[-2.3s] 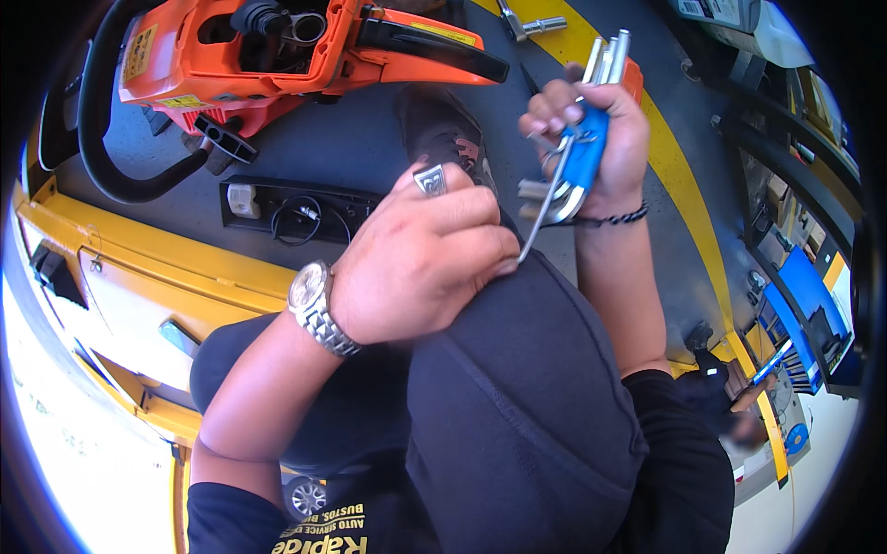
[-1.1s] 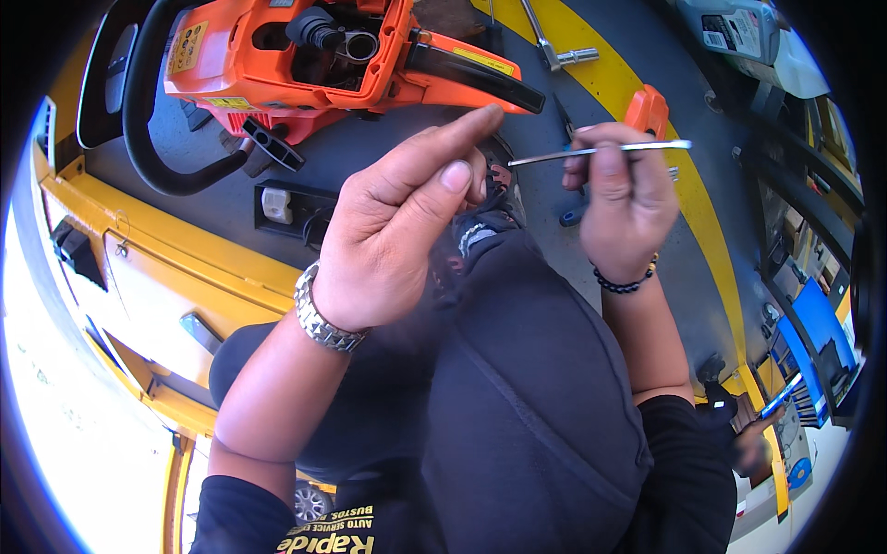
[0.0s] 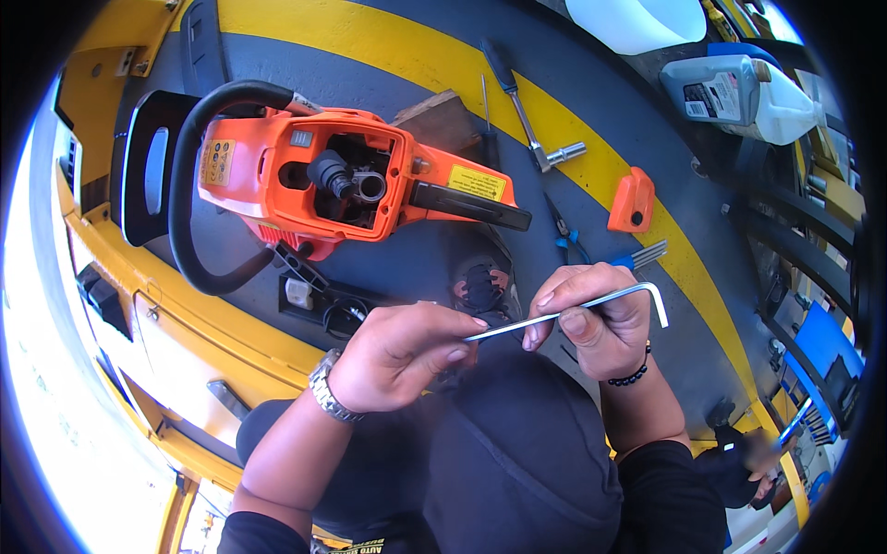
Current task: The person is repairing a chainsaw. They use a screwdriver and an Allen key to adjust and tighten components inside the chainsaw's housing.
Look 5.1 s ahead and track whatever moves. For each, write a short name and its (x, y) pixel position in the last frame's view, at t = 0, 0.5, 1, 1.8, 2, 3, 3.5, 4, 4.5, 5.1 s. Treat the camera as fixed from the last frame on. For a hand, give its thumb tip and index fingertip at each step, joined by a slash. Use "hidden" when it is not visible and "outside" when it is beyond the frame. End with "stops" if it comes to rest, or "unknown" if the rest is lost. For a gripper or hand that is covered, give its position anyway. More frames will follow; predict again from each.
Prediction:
silver L-shaped Allen key: (571, 310) (481, 266) (489, 256) (418, 212) (414, 208) (415, 188) (432, 211) (431, 207) (432, 218) (413, 192)
small dark screw: hidden hidden (415, 236) (396, 205) (366, 215) hidden hidden hidden hidden hidden
left hand: (459, 349)/(476, 324) (404, 304)/(390, 285) (418, 254)/(410, 232) (468, 294)/(409, 208) (471, 302)/(424, 222) (442, 232)/(452, 244) (440, 233)/(446, 239) (433, 233)/(440, 242) (418, 230)/(425, 239) (422, 264)/(391, 244)
right hand: (554, 322)/(541, 308) (472, 277)/(450, 261) (449, 264)/(437, 242) (409, 223)/(398, 202) (407, 219)/(396, 202) (411, 199)/(401, 185) (418, 220)/(418, 203) (419, 221)/(412, 205) (412, 220)/(405, 208) (397, 216)/(382, 202)

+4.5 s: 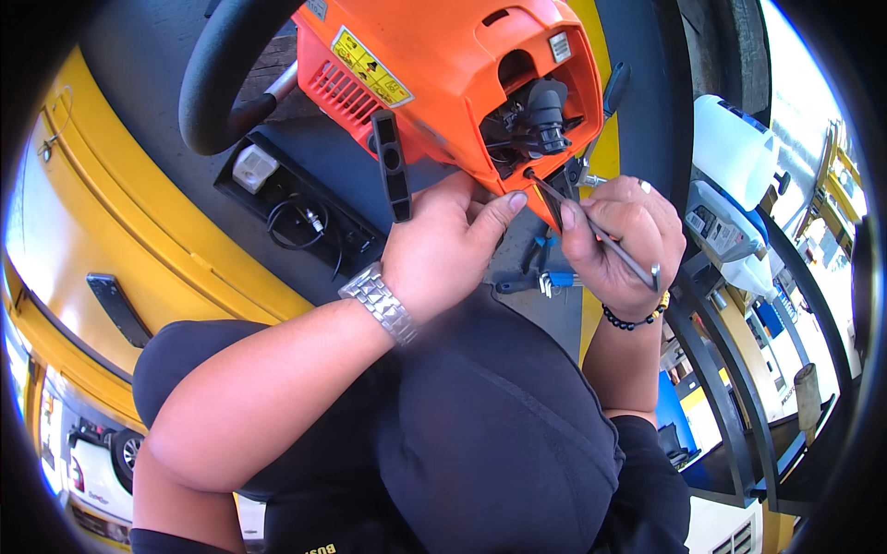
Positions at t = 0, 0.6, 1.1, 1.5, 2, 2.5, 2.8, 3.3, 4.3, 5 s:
silver L-shaped Allen key: (601, 235) (595, 195) hidden hidden hidden (641, 190) (613, 241) (577, 210) (675, 230) (721, 196)
small dark screw: hidden hidden hidden hidden hidden hidden hidden (495, 227) (576, 224) hidden
left hand: (516, 198)/(489, 197) (546, 256)/(533, 220) (606, 219)/(620, 165) (629, 198)/(654, 194) (651, 238)/(664, 197) (628, 227)/(639, 179) (624, 269)/(629, 251) (608, 221)/(644, 144) (663, 225)/(728, 174) (708, 185)/(721, 190)
right hand: (559, 208)/(582, 204) (546, 192)/(560, 176) (551, 183)/(555, 161) (432, 281)/(437, 272) (347, 235)/(347, 234) (344, 240)/(343, 233) (343, 251)/(341, 249) (492, 239)/(497, 229) (566, 225)/(587, 221) (559, 140)/(576, 111)

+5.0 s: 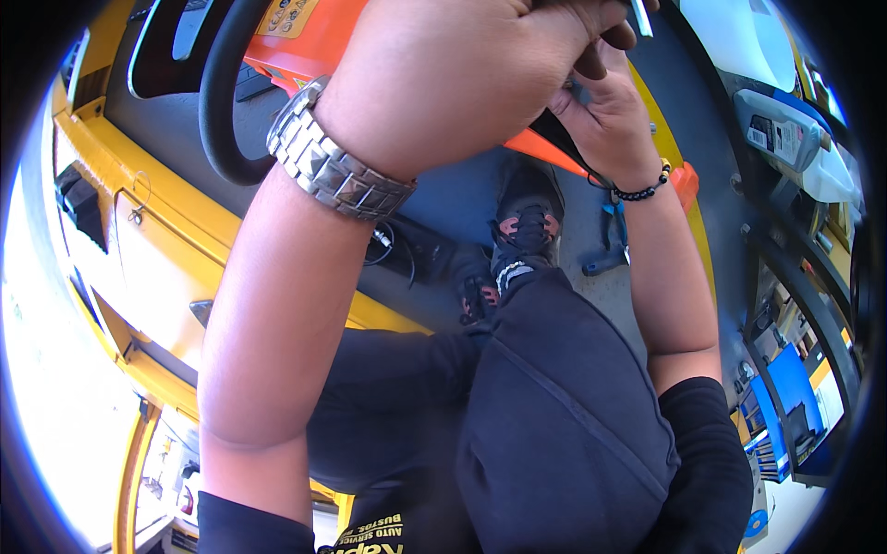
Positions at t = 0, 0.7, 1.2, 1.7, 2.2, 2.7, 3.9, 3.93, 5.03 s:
silver L-shaped Allen key: (640, 19) (620, 31) hidden hidden hidden hidden hidden hidden hidden
left hand: (609, 16)/(639, 16) (608, 38)/(637, 37) (641, 62)/(633, 42) (661, 21)/(616, 36) (609, 41)/outside (604, 47)/(610, 14) (589, 37)/(586, 8) (585, 36)/(582, 10) (560, 49)/(557, 17)
right hand: (541, 87)/(533, 53) (549, 95)/(543, 56) (534, 91)/(533, 61) (548, 79)/(537, 66) (540, 79)/(533, 60) (544, 77)/(529, 54) (534, 73)/(527, 37) (534, 74)/(526, 39) (583, 32)/(562, 3)

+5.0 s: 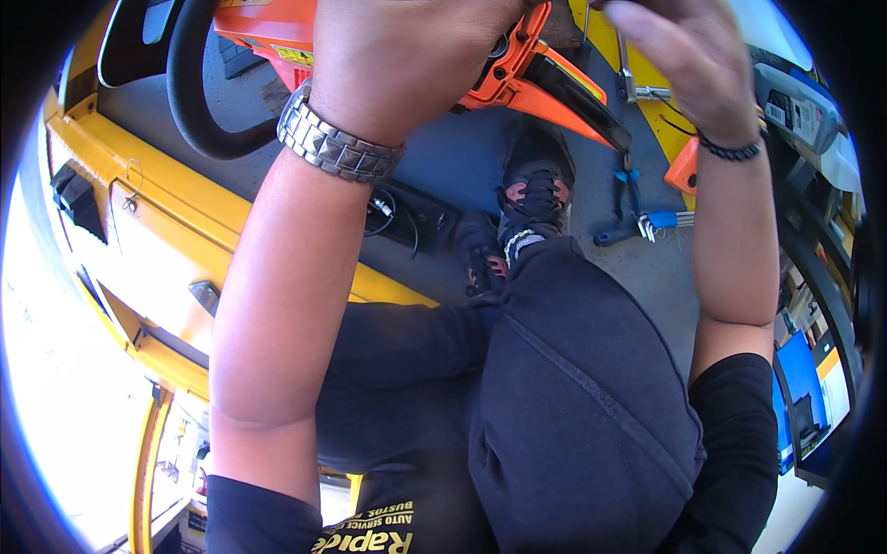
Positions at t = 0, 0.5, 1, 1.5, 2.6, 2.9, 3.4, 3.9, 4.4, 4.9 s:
silver L-shaped Allen key: hidden hidden outside outside (623, 20) (585, 83) (597, 21) outside (563, 9) (557, 117)
small dark screw: hidden hidden hidden hidden hidden hidden hidden (502, 150) (503, 140) (481, 128)
left hand: outside (589, 15)/outside outside (410, 260)/(399, 245) (441, 235)/(445, 228) (458, 239)/(456, 233) (503, 164)/(485, 161) (509, 153)/(512, 139) (507, 151)/(517, 124) (477, 136)/(494, 104)
right hand: outside outside outside outside outside (672, 95)/(527, 57) (637, 56)/(600, 32) outside (629, 80)/(612, 34) (816, 388)/(691, 219)

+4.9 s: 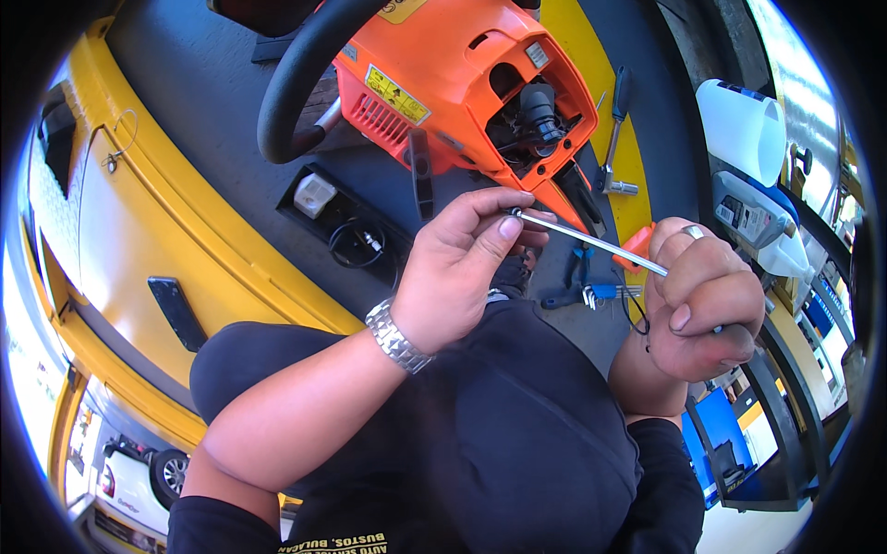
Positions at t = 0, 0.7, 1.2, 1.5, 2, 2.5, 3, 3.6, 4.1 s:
silver L-shaped Allen key: (617, 251) (527, 265) (527, 248) (519, 252) (546, 171) (569, 190) (545, 183) (560, 193) (572, 208)
small dark screw: (514, 212) (490, 205) (506, 189) (506, 183) (472, 168) hidden hidden hidden hidden
left hand: (513, 220)/(526, 193) (484, 214)/(492, 184) (515, 222)/(502, 182) (505, 228)/(505, 180) (511, 225)/(495, 184) (519, 227)/(495, 166) (504, 214)/(482, 176) (528, 310)/(521, 301) (413, 265)/(411, 264)
right hand: (733, 391)/(671, 318) (525, 379)/(541, 353) (505, 368)/(518, 335) (493, 372)/(508, 345) (588, 194)/(572, 190) (644, 151)/(568, 120) (630, 215)/(590, 216) (673, 228)/(554, 182) (649, 210)/(521, 195)

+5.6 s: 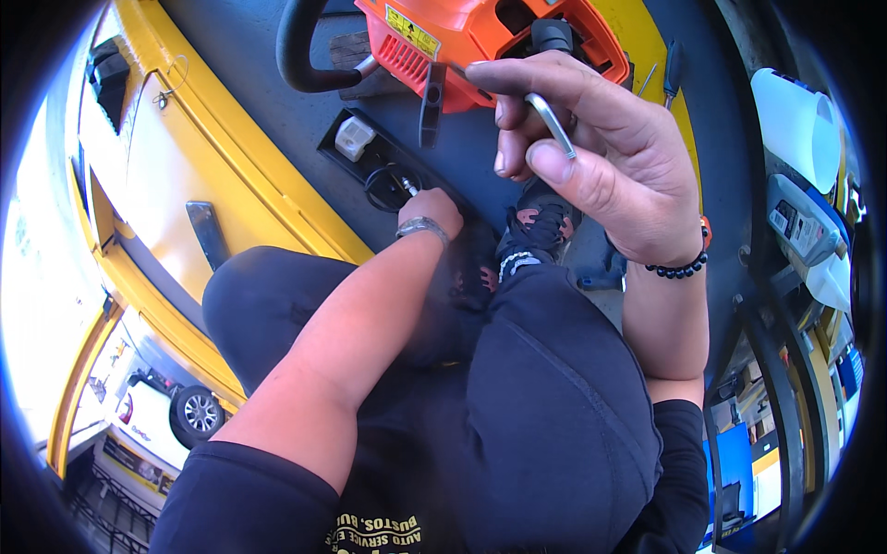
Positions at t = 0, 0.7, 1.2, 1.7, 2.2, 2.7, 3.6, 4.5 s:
silver L-shaped Allen key: (543, 114) (564, 114) (568, 126) (535, 119) (547, 144) outside outside outside
left hand: (445, 212)/(441, 212) (338, 179)/(324, 173) (317, 20)/(310, 31) outside (383, 13)/outside (388, 9)/outside (382, 15)/outside (394, 4)/outside
right hand: (556, 164)/(485, 74) (608, 88)/(500, 81) (618, 70)/(537, 50) (561, 162)/(508, 108) (548, 187)/(521, 146) unknown

